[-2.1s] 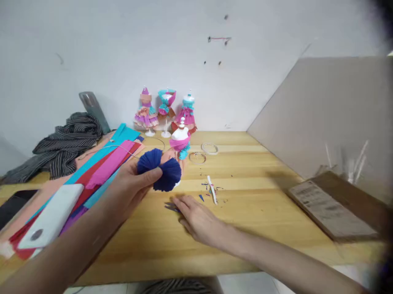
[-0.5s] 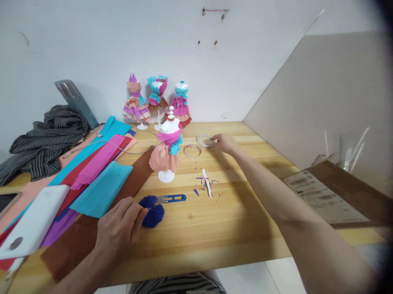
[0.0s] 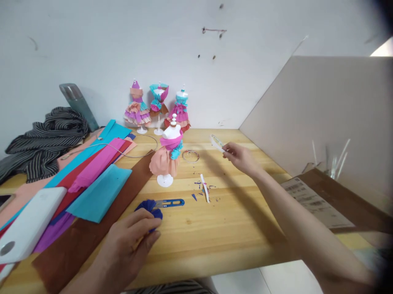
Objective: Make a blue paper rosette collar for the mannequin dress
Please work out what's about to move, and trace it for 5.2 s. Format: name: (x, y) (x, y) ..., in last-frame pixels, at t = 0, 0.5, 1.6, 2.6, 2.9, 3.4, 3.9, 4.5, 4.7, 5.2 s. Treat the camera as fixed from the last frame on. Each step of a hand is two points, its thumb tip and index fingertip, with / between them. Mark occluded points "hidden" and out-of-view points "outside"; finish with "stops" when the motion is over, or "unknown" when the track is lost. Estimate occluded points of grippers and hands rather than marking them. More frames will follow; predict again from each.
blue thread snips: (170, 203) (170, 203) (170, 203) (227, 210) (221, 221) (225, 220) (223, 217) (221, 212) (221, 213) (218, 208)
white tape roll: (217, 145) (211, 214) hidden (175, 211) (210, 202) (215, 192) (214, 190) (213, 192) (210, 192) (207, 192)
left hand: (155, 230)/(163, 228) (188, 208)/(192, 202) (154, 243)/(149, 250) (185, 204)/(182, 211) (203, 204)/(199, 210) (204, 199)/(198, 204) (202, 197)/(198, 204) (207, 201)/(202, 208) (208, 202)/(202, 209) (205, 199)/(197, 206)
right hand: (224, 152)/(222, 152) (229, 207)/(223, 211) (176, 186)/(174, 192) (225, 202)/(214, 204) (216, 209)/(207, 224) (221, 209)/(212, 226) (218, 205)/(210, 222) (216, 203)/(211, 216) (215, 203)/(211, 216) (219, 207)/(214, 216)

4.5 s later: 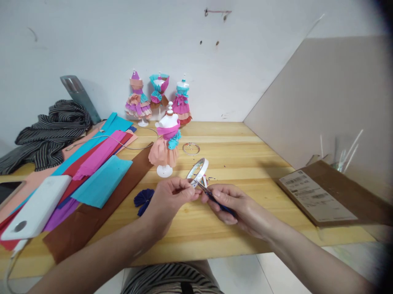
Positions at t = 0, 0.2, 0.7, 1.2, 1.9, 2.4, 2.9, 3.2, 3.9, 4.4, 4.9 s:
blue pleated paper rosette: (144, 200) (144, 200) (144, 200) (144, 200) (144, 200) (144, 200) (144, 200) (144, 200) (150, 210) (143, 183) (161, 126)
blue thread snips: (215, 199) (216, 200) (213, 196) (221, 181) (222, 154) (176, 197) stops
white tape roll: (198, 171) (196, 172) (194, 173) (202, 189) (215, 147) (209, 149) (209, 149) (209, 149) (209, 149) (209, 149) hidden
left hand: (201, 189)/(197, 195) (202, 189)/(197, 196) (199, 186)/(192, 193) (196, 207)/(195, 217) (149, 180)/(147, 185) (151, 189)/(148, 193) (156, 201)/(154, 205) (157, 199)/(159, 197) (144, 196)/(142, 203) (135, 174)/(133, 182) (156, 131)/(153, 114)
right hand: (210, 191)/(205, 204) (210, 190)/(206, 203) (214, 194)/(209, 204) (212, 186)/(205, 184) (218, 156)/(219, 152) (178, 206)/(169, 196) (157, 199)/(159, 198) (162, 190)/(169, 198) (166, 192)/(170, 197) (159, 193)/(166, 199) (181, 144)/(185, 154)

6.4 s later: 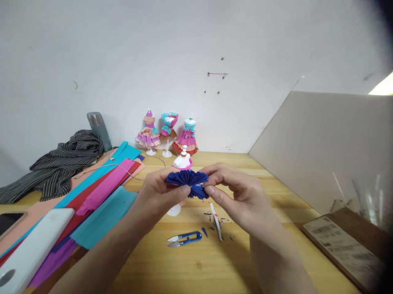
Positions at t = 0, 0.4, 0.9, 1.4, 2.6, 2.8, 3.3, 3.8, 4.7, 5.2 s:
blue pleated paper rosette: (189, 183) (189, 182) (193, 187) (195, 191) (195, 193) (194, 194) (187, 191) (185, 190) stops
left hand: (194, 188)/(194, 183) (191, 187)/(191, 181) (194, 187)/(201, 183) (193, 187)/(199, 192) (195, 191)/(200, 193) (195, 194)/(199, 191) (190, 190)/(196, 187) (189, 189)/(195, 186) (191, 189)/(197, 182) (190, 191)/(193, 178)
right hand: (206, 185)/(208, 195) (206, 185)/(208, 194) (210, 185)/(210, 193) (208, 187)/(213, 198) (206, 186)/(206, 196) (204, 187)/(205, 198) (206, 194)/(202, 201) (205, 192)/(204, 198) (201, 196)/(196, 202) (200, 196)/(195, 202)

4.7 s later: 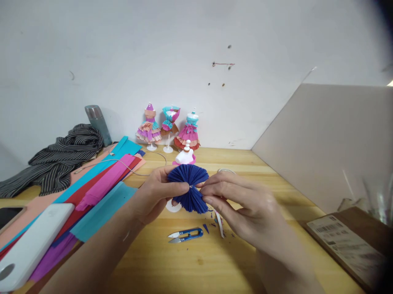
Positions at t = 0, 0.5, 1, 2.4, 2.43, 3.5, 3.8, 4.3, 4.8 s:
blue pleated paper rosette: (190, 187) (189, 188) (184, 191) (182, 191) (182, 191) (190, 184) stops
left hand: (195, 187)/(200, 179) (193, 190)/(197, 175) (189, 191)/(193, 176) (180, 196)/(183, 173) (180, 196)/(182, 174) (190, 189)/(188, 174) (189, 189)/(187, 171) (189, 194)/(191, 169) (193, 181)/(196, 177)
right hand: (205, 195)/(200, 201) (204, 195)/(199, 201) (199, 197)/(196, 204) (202, 215)/(195, 189) (202, 214)/(195, 190) (207, 194)/(201, 186) (208, 193)/(201, 191) (210, 190)/(205, 190) (205, 187)/(201, 176)

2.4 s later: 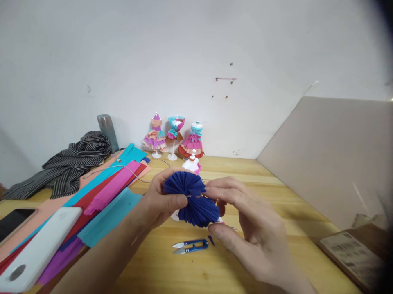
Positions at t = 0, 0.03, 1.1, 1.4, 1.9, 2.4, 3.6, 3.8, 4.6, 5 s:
blue pleated paper rosette: (190, 198) (190, 198) (197, 191) (194, 189) (195, 189) (195, 189) (196, 194) (199, 196) (204, 204) (205, 206)
left hand: (188, 202)/(190, 181) (189, 202)/(190, 181) (198, 196)/(196, 181) (196, 196)/(194, 179) (196, 200)/(198, 177) (200, 188)/(202, 184) (208, 195)/(208, 188) (213, 201)/(210, 194) (213, 206)/(214, 201) (211, 205)/(213, 197)
right hand: (209, 222)/(202, 196) (209, 221)/(202, 196) (214, 202)/(208, 193) (214, 201)/(208, 198) (216, 198)/(211, 197) (212, 195)/(208, 184) (211, 194)/(211, 201) (212, 192)/(212, 201) (218, 200)/(210, 196) (217, 194)/(220, 203)

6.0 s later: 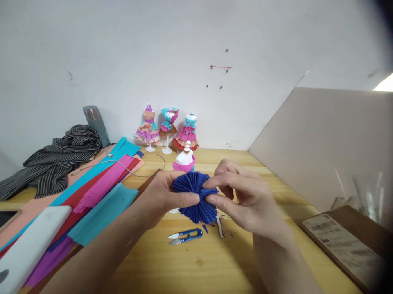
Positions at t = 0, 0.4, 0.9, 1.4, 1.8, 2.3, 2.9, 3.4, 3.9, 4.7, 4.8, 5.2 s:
blue pleated paper rosette: (196, 197) (196, 195) (196, 195) (194, 187) (196, 184) (199, 189) (194, 180) (195, 181) (197, 184) (194, 181) (194, 182) (195, 188)
left hand: (203, 197)/(207, 185) (202, 194)/(206, 186) (202, 197)/(205, 187) (201, 191)/(201, 179) (202, 188)/(199, 178) (205, 196)/(206, 182) (200, 186)/(198, 174) (198, 183)/(195, 185) (205, 192)/(202, 185) (204, 191)/(197, 170) (204, 189)/(197, 173) (202, 185)/(196, 184)
right hand: (207, 194)/(204, 191) (209, 194)/(206, 199) (205, 194)/(201, 200) (205, 188)/(204, 186) (204, 181)/(204, 186) (207, 181)/(211, 192) (200, 181)/(208, 189) (199, 180)/(206, 189) (197, 178)/(200, 185) (198, 175)/(201, 180) (199, 175)/(201, 180) (194, 182)/(194, 177)

